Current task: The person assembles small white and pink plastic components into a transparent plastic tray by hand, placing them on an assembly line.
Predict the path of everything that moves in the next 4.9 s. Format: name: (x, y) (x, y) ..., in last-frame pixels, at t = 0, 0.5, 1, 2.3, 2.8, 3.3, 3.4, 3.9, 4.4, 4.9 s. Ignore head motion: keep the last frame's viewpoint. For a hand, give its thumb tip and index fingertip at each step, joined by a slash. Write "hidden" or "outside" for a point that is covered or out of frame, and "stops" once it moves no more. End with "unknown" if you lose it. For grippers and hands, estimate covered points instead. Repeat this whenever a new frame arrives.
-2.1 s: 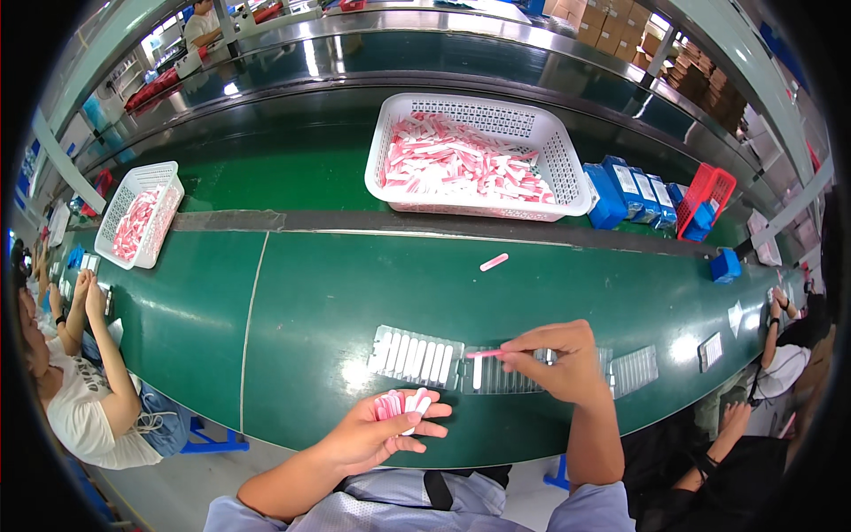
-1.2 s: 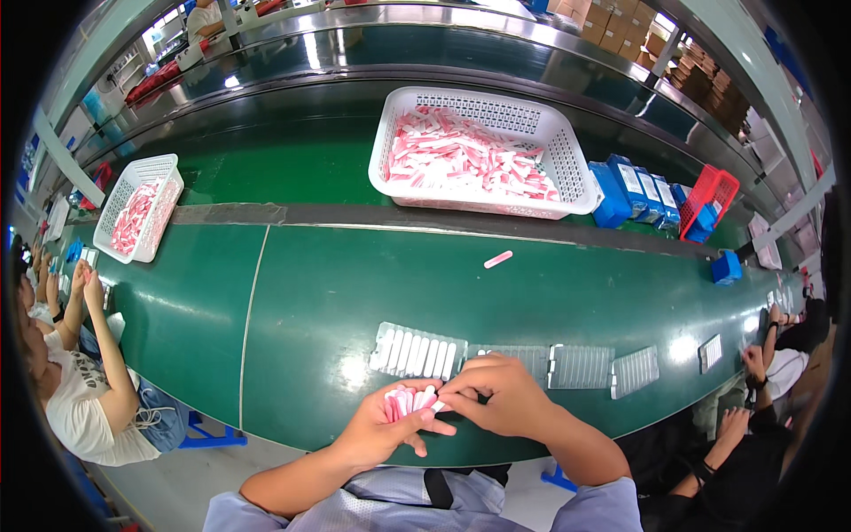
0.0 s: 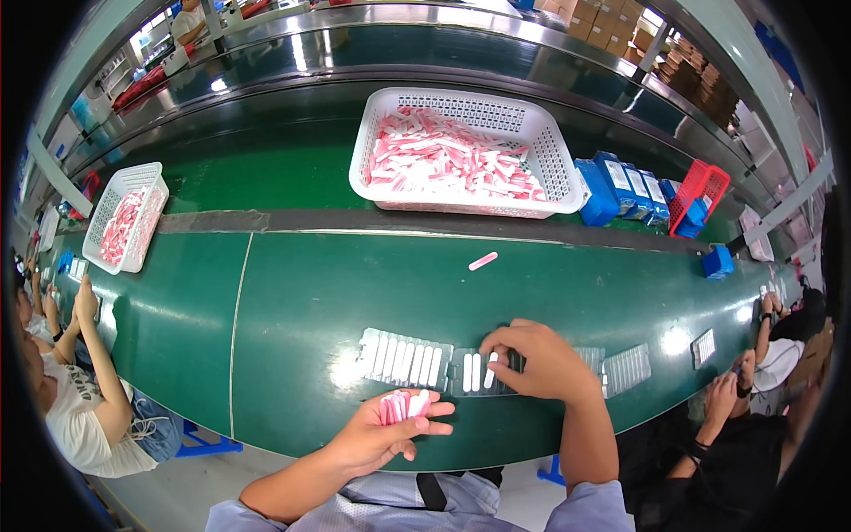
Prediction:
pink and white plastic piece: hidden hidden (522, 353) (512, 344) (493, 372) stops
pink and white plastic piece: hidden hidden hidden hidden hidden (438, 403) (439, 401) (438, 399) (430, 394) (482, 352)
left hand: (422, 419)/(433, 397) (429, 423)/(442, 398) (428, 421)/(439, 398) (420, 421)/(432, 400) (425, 421)/(437, 396) (433, 421)/(437, 377) (431, 414)/(439, 380) (423, 410)/(434, 415) (423, 404)/(432, 406) (422, 399)/(429, 393)
right hand: (496, 368)/(491, 351) (457, 402)/(458, 381) (511, 367)/(514, 362) (525, 345)/(524, 338) (501, 368)/(491, 337) (437, 411)/(438, 400) (440, 407)/(442, 398) (443, 411)/(440, 395) (441, 405)/(434, 395) (497, 352)/(497, 349)

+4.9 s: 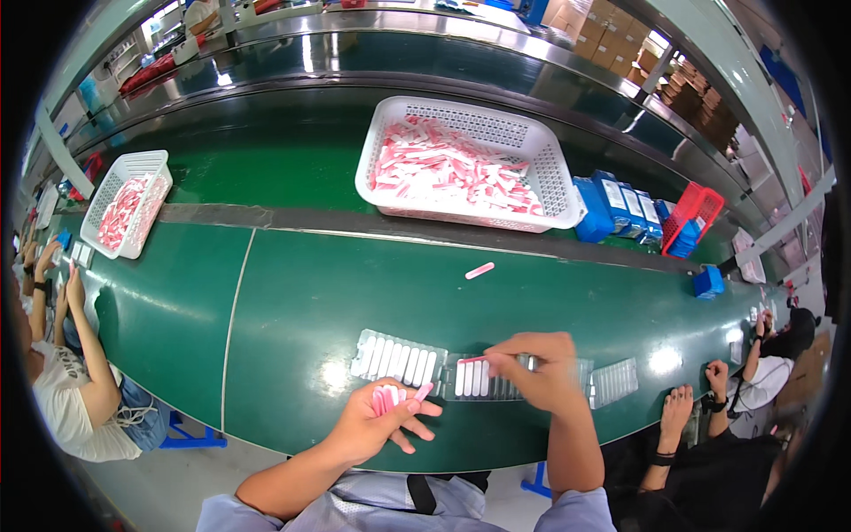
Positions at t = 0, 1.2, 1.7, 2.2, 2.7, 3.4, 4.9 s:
bunch of pink and white plastic pieces: (394, 399) (412, 420) (424, 419) (416, 416) (419, 421) (416, 418) (424, 422)
pink and white plastic piece: (476, 359) (494, 378) stops
pink and white plastic piece: hidden (510, 380) (495, 392) (502, 379) stops
left hand: (416, 402)/(422, 397) (440, 423)/(446, 425) (451, 422)/(457, 426) (441, 418)/(447, 423) (449, 424)/(457, 427) (443, 420)/(452, 424) (450, 424)/(459, 427)
right hand: (492, 359)/(491, 357) (520, 388)/(518, 387) (506, 398)/(508, 394) (504, 410)/(512, 389) (527, 396)/(533, 394) (509, 412)/(511, 394) (488, 426)/(490, 409)

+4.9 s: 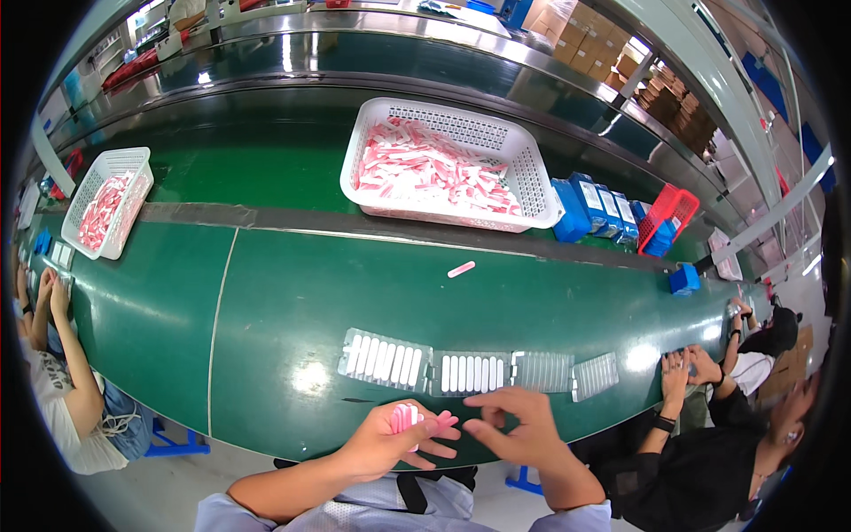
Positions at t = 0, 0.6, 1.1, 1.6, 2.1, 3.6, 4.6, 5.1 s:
bunch of pink and white plastic pieces: (411, 419) (407, 420) (410, 421) (431, 432) (471, 405) (430, 432) (430, 415) (426, 420)
pink and white plastic piece: hidden hidden hidden (549, 386) (535, 361) (545, 359) (532, 370) (532, 370)
left hand: (438, 419)/(446, 423) (435, 421)/(436, 427) (440, 420)/(445, 426) (458, 436)/(461, 434) (467, 407)/(469, 391) (450, 453)/(455, 461) (440, 434)/(463, 426) (446, 439)/(465, 429)
right hand: (474, 420)/(475, 403) (528, 369)/(529, 352) (519, 381)/(533, 350) (546, 381)/(551, 380) (542, 363)/(545, 346) (558, 358)/(556, 362) (543, 375)/(553, 327) (458, 416)/(458, 400)

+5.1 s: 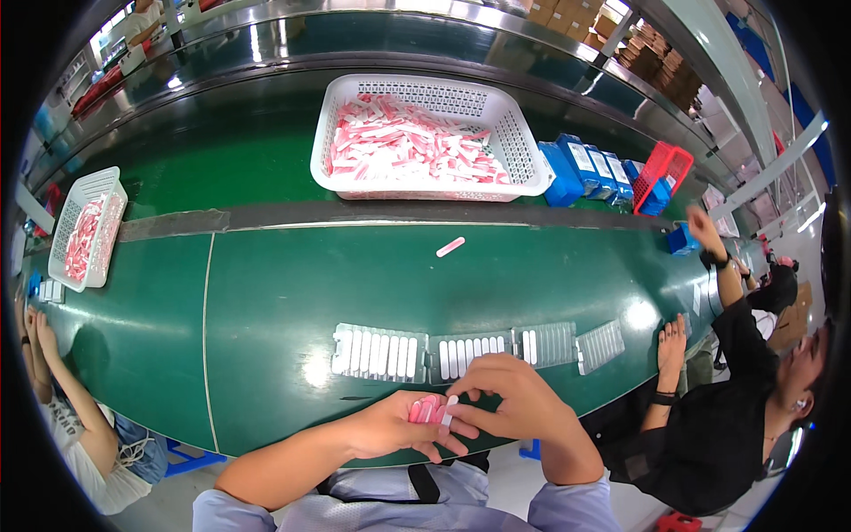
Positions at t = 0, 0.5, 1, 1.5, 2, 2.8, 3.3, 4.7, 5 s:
clear plastic tray: (380, 354) (380, 354) (380, 354) (380, 354) (375, 306) (500, 268) stops
clear plastic tray: (471, 356) (471, 356) (471, 356) (471, 356) (461, 303) (567, 277) (561, 284) (562, 277) (562, 277)
clear plastic tray: (545, 346) (545, 346) (545, 346) (545, 346) (545, 346) (542, 346) (412, 359) (396, 358) (396, 358)
bunch of pink and white plastic pieces: (428, 411) (427, 409) (414, 410) (332, 399) (331, 302) (505, 357) (366, 354) (329, 337) (337, 350)
pink and white plastic piece: (449, 411) (452, 407) (543, 336) (537, 344) hidden hidden hidden hidden hidden
left hand: (450, 429)/(469, 415) (452, 422)/(467, 416) (432, 430)/(445, 425) (371, 415)/(359, 384) (363, 341)/(350, 281) (519, 383)/(513, 327) (387, 384)/(389, 331) (347, 345)/(366, 338) (359, 358)/(379, 352)
right hand: (460, 405)/(458, 389) (461, 409)/(458, 401) (550, 345)/(551, 341) (525, 374)/(537, 350) (473, 331)/(471, 275) (561, 286)/(577, 244) (532, 294)/(540, 271) (384, 351)/(383, 329) (378, 348)/(380, 338)

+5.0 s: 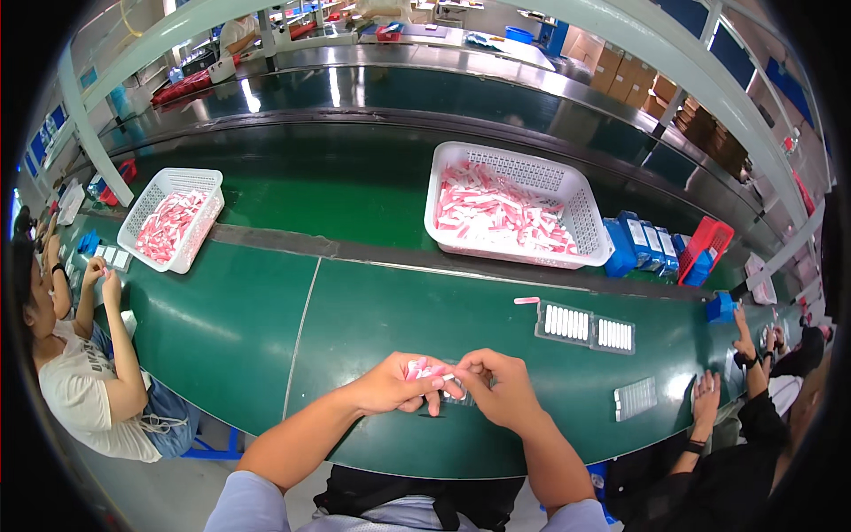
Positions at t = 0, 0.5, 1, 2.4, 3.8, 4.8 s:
bunch of pink and white plastic pieces: (424, 371) (411, 360) (409, 355) (420, 375) (419, 374) (408, 367)
pink and white plastic piece: (445, 375) (461, 359) (486, 376) hidden hidden hidden
pink and white plastic piece: hidden hidden hidden hidden (484, 361) (506, 371)
left hand: (443, 379)/(459, 377) (432, 365)/(447, 359) (426, 356)/(440, 352) (437, 383)/(452, 380) (435, 383)/(451, 376) (436, 375)/(436, 377)
right hand: (462, 372)/(464, 365) (480, 367)/(483, 357) (501, 371)/(502, 366) (476, 375)/(479, 360) (501, 374)/(499, 360) (525, 355)/(521, 358)

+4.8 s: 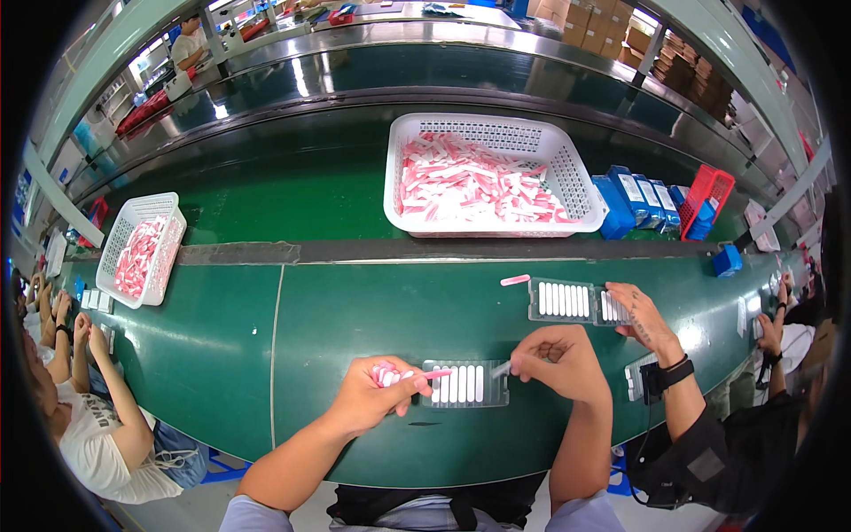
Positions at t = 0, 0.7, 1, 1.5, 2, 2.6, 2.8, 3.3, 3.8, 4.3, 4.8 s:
clear plastic tray: (467, 383) (467, 383) (467, 383) (462, 385) (465, 379) (481, 309) (504, 308) (573, 310) stops
clear plastic tray: (644, 378) (644, 378) (644, 378) (644, 378) (650, 373) (586, 406) (586, 408) (583, 411) (484, 427) (450, 431) (450, 431)
bunch of pink and white plastic pieces: (391, 376) (393, 379) (393, 380) (381, 372) (406, 378) (440, 296) (463, 297) (524, 316) (398, 465) (414, 460) (404, 472)
pink and white plastic piece: (435, 374) (436, 379) (477, 364) hidden hidden hidden hidden hidden hidden hidden hidden
left hand: (424, 382)/(424, 383) (425, 384)/(427, 385) (427, 382)/(430, 383) (424, 380)/(422, 378) (436, 408)/(424, 350) (457, 335)/(448, 285) (480, 334)/(473, 285) (549, 337)/(537, 308) (409, 461)/(430, 451) (433, 465)/(448, 450) (428, 476)/(437, 447)
right hand: (520, 349)/(517, 352) (472, 377)/(478, 343) (489, 365)/(488, 358) (492, 383)/(492, 346) (649, 352)/(672, 338) (580, 408)/(615, 382) (579, 409)/(616, 384) (575, 414)/(613, 388) (487, 448)/(530, 408) (451, 459)/(455, 435) (441, 478)/(434, 465)

